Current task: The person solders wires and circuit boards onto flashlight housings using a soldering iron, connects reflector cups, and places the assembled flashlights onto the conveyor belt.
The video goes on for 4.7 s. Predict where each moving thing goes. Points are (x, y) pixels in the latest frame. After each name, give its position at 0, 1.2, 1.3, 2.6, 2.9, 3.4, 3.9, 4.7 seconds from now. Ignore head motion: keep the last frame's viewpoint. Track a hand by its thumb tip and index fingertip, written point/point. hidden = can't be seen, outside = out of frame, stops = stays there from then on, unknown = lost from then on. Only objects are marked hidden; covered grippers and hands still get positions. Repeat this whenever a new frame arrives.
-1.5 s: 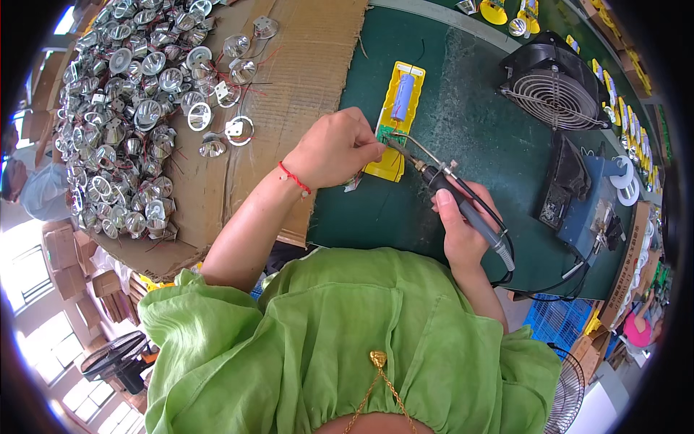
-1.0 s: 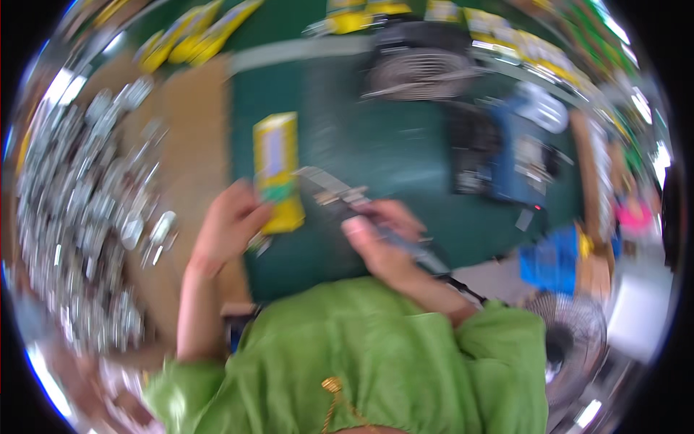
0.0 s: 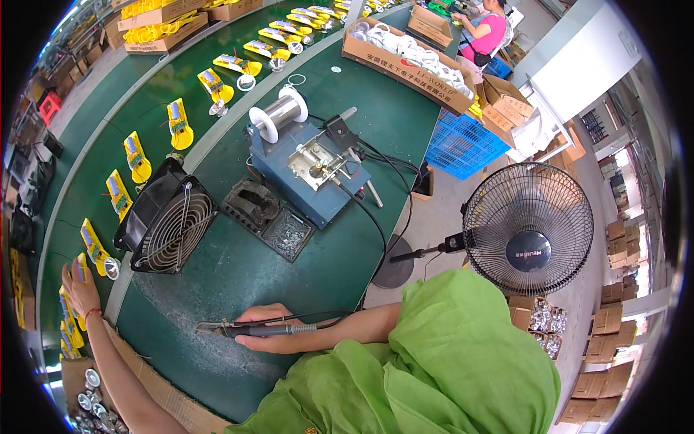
soldering iron with solder feed tube: (258, 329) (268, 309) (269, 315) (266, 356) (267, 354) (265, 360) (259, 359) (262, 354)
yellow flashlight housing with battery: (80, 278) (200, 365) stops
left hand: (86, 273)/(78, 260) (156, 420)/(147, 423) (144, 402)/(136, 399) (218, 388)/(222, 392) (217, 390)/(216, 394) (219, 396)/(220, 401) (218, 390)/(219, 394) (218, 389)/(222, 392)
right hand: (241, 341)/(237, 326) (256, 319)/(252, 306) (259, 325)/(255, 311) (262, 365)/(255, 351) (264, 364)/(257, 349) (262, 371)/(253, 356) (253, 370)/(247, 358) (256, 363)/(249, 348)

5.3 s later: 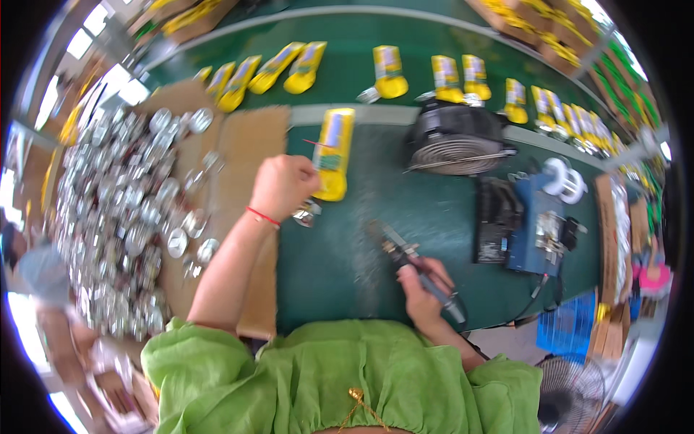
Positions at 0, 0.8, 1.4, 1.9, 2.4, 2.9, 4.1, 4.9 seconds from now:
soldering iron with solder feed tube: (418, 271) (402, 269) (403, 264) (406, 268) (410, 272) (413, 270) (393, 295) (395, 293)
yellow flashlight housing with battery: (334, 154) (383, 85) stops
yellow flashlight housing with battery: (306, 67) (306, 86) (327, 229) stops
silver reflector cup: (306, 214) (362, 109) stops
left hand: (314, 178)/(311, 176) (274, 102)/(269, 102) (230, 245)/(197, 219) (239, 246)/(227, 230) (234, 222)/(227, 218) (253, 240)/(245, 234) (315, 257)/(309, 259) (318, 255)/(314, 259)
right hand: (403, 270)/(409, 260) (384, 261)/(388, 252) (387, 252)/(392, 250) (389, 257)/(394, 256) (392, 261)/(397, 254) (392, 259)/(397, 251) (377, 294)/(386, 280) (378, 291)/(388, 278)

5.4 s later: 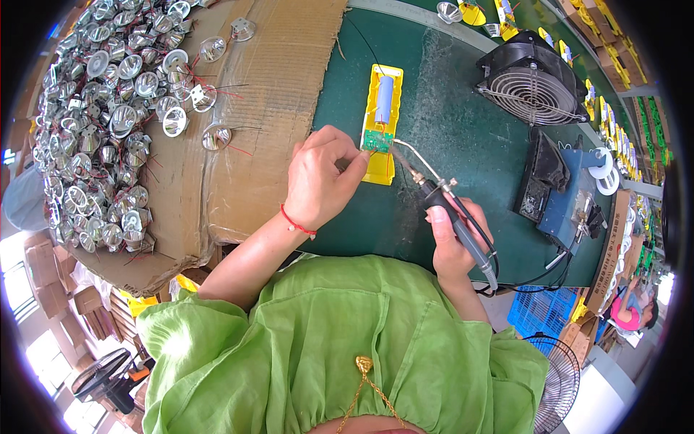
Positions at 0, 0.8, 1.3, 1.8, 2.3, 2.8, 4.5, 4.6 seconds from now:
soldering iron with solder feed tube: (448, 215) (442, 212) (441, 205) (465, 209) (472, 209) (468, 211) (445, 218) (445, 217)
yellow flashlight housing with battery: (381, 124) (381, 124) (381, 124) (381, 122) (432, 32) (495, 20) stops
yellow flashlight housing with battery: hidden hidden hidden outside outside outside (381, 124) (381, 124)
silver reflector cup: hidden hidden hidden hidden (405, 65) (471, 22) stops
left hand: (362, 158)/(353, 165) (362, 154)/(353, 160) (357, 152)/(350, 159) (358, 152)/(349, 160) (400, 48)/(393, 53) outside (346, 155)/(337, 161) (350, 156)/(340, 162)
right hand: (431, 210)/(444, 199) (427, 210)/(440, 198) (426, 202)/(435, 191) (453, 203)/(462, 194) (457, 202)/(467, 194) (453, 211)/(466, 202) (432, 214)/(446, 201) (430, 212)/(444, 199)

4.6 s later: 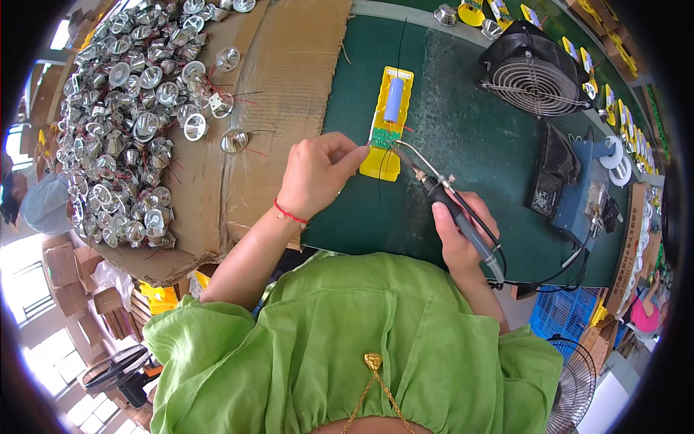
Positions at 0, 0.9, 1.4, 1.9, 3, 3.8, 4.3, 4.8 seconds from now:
soldering iron with solder feed tube: (453, 212) (457, 208) (450, 208) (468, 209) (477, 203) (480, 214) (448, 205) (454, 205)
yellow flashlight housing with battery: hidden hidden hidden hidden (407, 13) (388, 123) stops
silver reflector cup: (339, 188) hidden hidden (446, 12) stops
silver reflector cup: (220, 104) (220, 104) (220, 104) (220, 104) (220, 104) (301, 150) (352, 182) (352, 182)
left hand: (359, 155)/(351, 161) (368, 149)/(356, 156) (376, 154)/(365, 156) (375, 153)/(363, 157) (383, 24)/(376, 27) (303, 120)/(300, 120) (364, 149)/(354, 154) (365, 150)/(355, 156)
right hand: (438, 207)/(451, 194) (440, 202)/(452, 190) (433, 203)/(445, 193) (455, 203)/(467, 191) (465, 201)/(473, 192) (465, 209)/(476, 198) (429, 197)/(440, 187) (438, 197)/(448, 186)

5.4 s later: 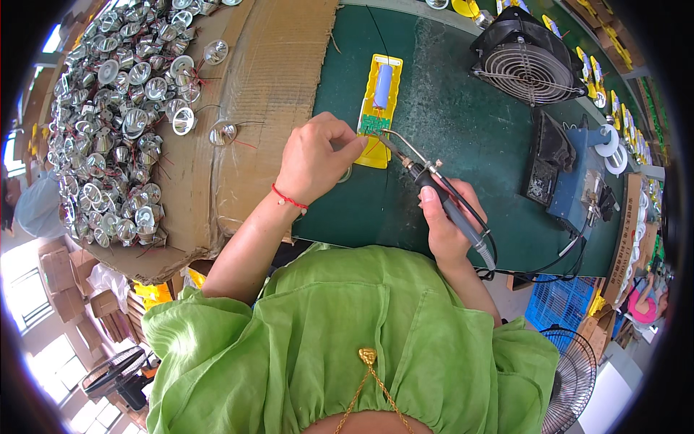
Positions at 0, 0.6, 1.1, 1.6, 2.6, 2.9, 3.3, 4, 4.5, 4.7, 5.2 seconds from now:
soldering iron with solder feed tube: (440, 197) (463, 194) (469, 189) (472, 184) (442, 200) (439, 191) (446, 190) (454, 202) (440, 194) (439, 196) (460, 197)
yellow flashlight housing with battery: (378, 111) (378, 111) outside outside stops
yellow flashlight housing with battery: outside outside outside (398, 3) (384, 111) stops
silver reflector cup: (345, 174) (345, 174) (419, 28) outside stops
silver reflector cup: (222, 132) (222, 132) hidden hidden (328, 172) (327, 168) (326, 162) (325, 153) (343, 174) stops
left hand: (362, 143)/(351, 146) (357, 131)/(345, 139) (411, 11)/(397, 13) (371, 23)/(365, 30) (341, 134)/(335, 134) (355, 136)/(348, 136) (356, 137)/(349, 141) (333, 165)/(339, 157) (363, 145)/(356, 141) stops
right hand: (425, 191)/(435, 182) (450, 185)/(462, 173) (453, 178)/(461, 171) (459, 177)/(466, 169) (427, 195)/(439, 183) (421, 183)/(433, 175) (432, 180)/(441, 171) (438, 193)/(449, 180) (425, 189)/(436, 180) (425, 189)/(436, 180) (447, 187)/(457, 176)

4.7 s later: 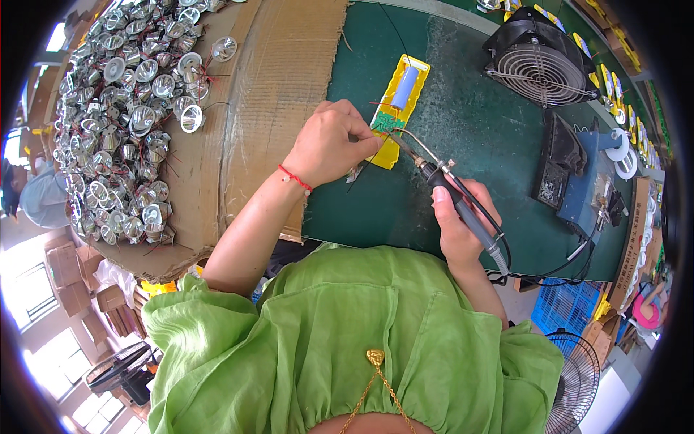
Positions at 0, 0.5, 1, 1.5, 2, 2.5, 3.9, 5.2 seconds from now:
soldering iron with solder feed tube: (451, 197) (472, 199) (478, 194) (484, 192) (492, 189) (487, 192) (448, 186) (448, 191)
yellow flashlight housing with battery: (397, 111) (396, 110) (441, 18) outside stops
yellow flashlight housing with battery: outside outside outside outside (384, 109) stops
silver reflector cup: (355, 174) (355, 172) (410, 51) outside stops
silver reflector cup: (223, 49) (223, 49) (223, 49) (223, 49) (223, 51) (319, 142) hidden (340, 142)
left hand: (375, 144)/(369, 141) (375, 143)/(368, 142) (417, 22)/(402, 25) (366, 17)/(366, 19) (218, 59)/(205, 63) (306, 118)/(308, 94) (353, 135)/(347, 136) (360, 137)/(353, 138)
right hand: (437, 191)/(448, 181) (459, 189)/(469, 178) (462, 185)/(472, 177) (470, 187)/(477, 181) (480, 178)/(484, 171) (474, 184)/(479, 174) (432, 178)/(441, 168) (433, 185)/(441, 177)

